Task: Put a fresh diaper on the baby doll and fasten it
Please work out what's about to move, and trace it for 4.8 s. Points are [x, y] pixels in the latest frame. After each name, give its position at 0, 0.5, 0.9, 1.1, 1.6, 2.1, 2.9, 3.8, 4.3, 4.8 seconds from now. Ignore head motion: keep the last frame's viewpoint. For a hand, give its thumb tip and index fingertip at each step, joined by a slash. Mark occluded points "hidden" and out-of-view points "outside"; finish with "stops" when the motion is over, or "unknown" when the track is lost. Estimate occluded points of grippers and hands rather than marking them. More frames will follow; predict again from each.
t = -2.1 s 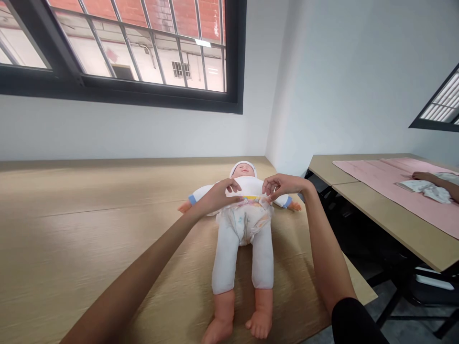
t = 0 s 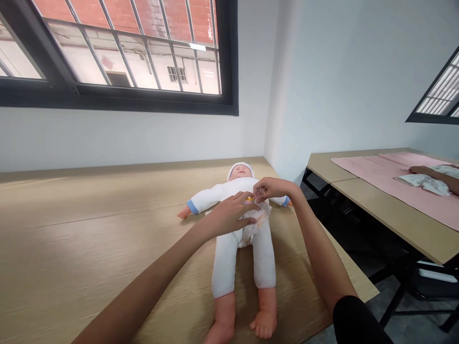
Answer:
white printed diaper: [250, 225] [250, 225] [249, 225] [249, 225] [249, 225] [249, 225] [248, 225] [242, 219] stops
left hand: [255, 220]/[261, 209] [254, 221]/[261, 207] [253, 221]/[259, 210] [253, 220]/[258, 208] [252, 221]/[257, 209] [253, 221]/[255, 208] [252, 221]/[257, 208] [192, 204]/[193, 202] stops
right hand: [258, 203]/[257, 201] [258, 205]/[257, 200] [263, 199]/[261, 194] [265, 199]/[263, 193] [261, 205]/[258, 198] [262, 201]/[259, 198] [261, 202]/[258, 197] [289, 199]/[288, 197] [289, 198]/[286, 198] [286, 203]/[285, 200]

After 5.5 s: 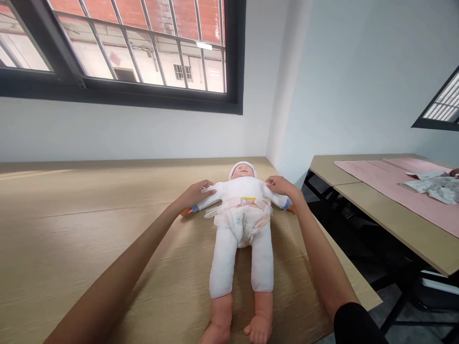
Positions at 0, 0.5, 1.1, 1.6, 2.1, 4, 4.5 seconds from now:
left hand: [217, 191]/[215, 190] [214, 189]/[211, 192] [212, 189]/[209, 191] [201, 200]/[197, 198] [200, 196]/[194, 196] [195, 203]/[194, 199] [193, 202]/[193, 200]
right hand: [268, 185]/[266, 187] [267, 187]/[265, 187] [270, 182]/[266, 182] [271, 191]/[273, 192] [270, 191]/[271, 188] [273, 195]/[276, 195] unknown

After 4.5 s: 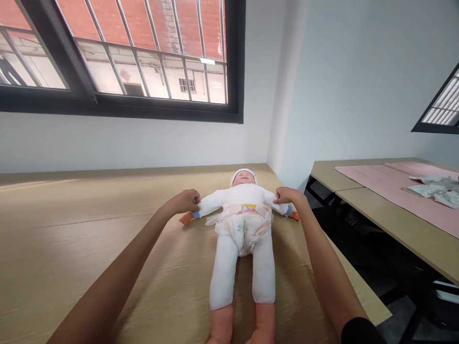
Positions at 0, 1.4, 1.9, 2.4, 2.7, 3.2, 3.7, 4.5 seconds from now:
left hand: [195, 209]/[195, 207] [198, 214]/[194, 206] [195, 210]/[194, 208] [194, 209]/[193, 209] [189, 211]/[188, 211] [197, 213]/[193, 206] [194, 212]/[191, 208] [185, 213]/[179, 212]

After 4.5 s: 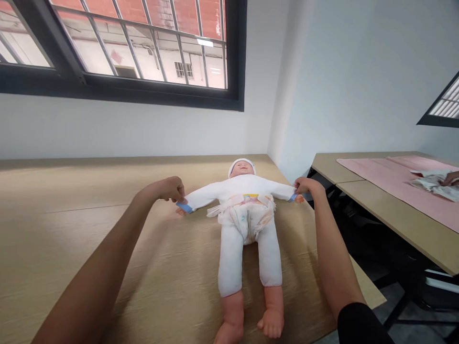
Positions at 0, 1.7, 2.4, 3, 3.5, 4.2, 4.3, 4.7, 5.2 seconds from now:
baby doll in white outfit: [246, 218] [244, 218] [244, 218] [245, 219] [246, 218] [246, 218] [247, 219] [247, 217] [258, 222]
white printed diaper: [247, 215] [247, 215] [247, 215] [247, 215] [247, 215] [247, 215] [247, 215] [247, 215] [260, 233]
left hand: [184, 202]/[178, 201] [189, 201]/[190, 200] [191, 202]/[185, 198] [189, 200]/[186, 199] [188, 199]/[187, 198] [188, 199]/[189, 196] [193, 195]/[192, 193] unknown
right hand: [299, 195]/[295, 193] [292, 198]/[281, 195] [292, 197]/[283, 189] [290, 198]/[283, 188] [289, 199]/[281, 191] [287, 197]/[288, 199] [290, 193]/[290, 193] [260, 193]/[259, 202] [294, 192]/[273, 185]

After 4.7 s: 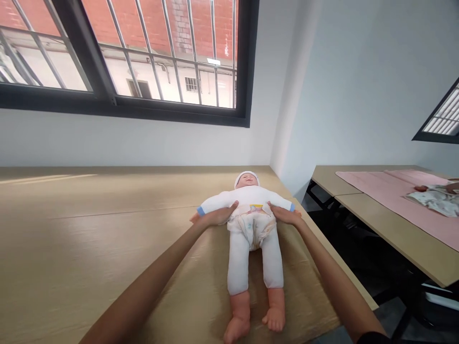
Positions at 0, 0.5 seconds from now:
baby doll in white outfit: [252, 226] [264, 229]
white printed diaper: [252, 225] [265, 239]
right hand: [264, 203]/[262, 211] [294, 204]/[277, 197]

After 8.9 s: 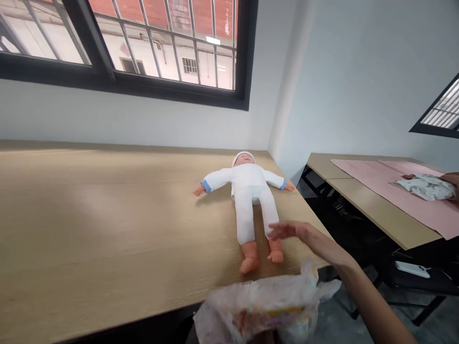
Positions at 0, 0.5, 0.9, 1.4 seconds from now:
white printed diaper: hidden [268, 282] [260, 278] [254, 279]
right hand: [287, 230]/[267, 224] [272, 261]/[270, 258] [266, 253]/[265, 238] [260, 254]/[256, 247]

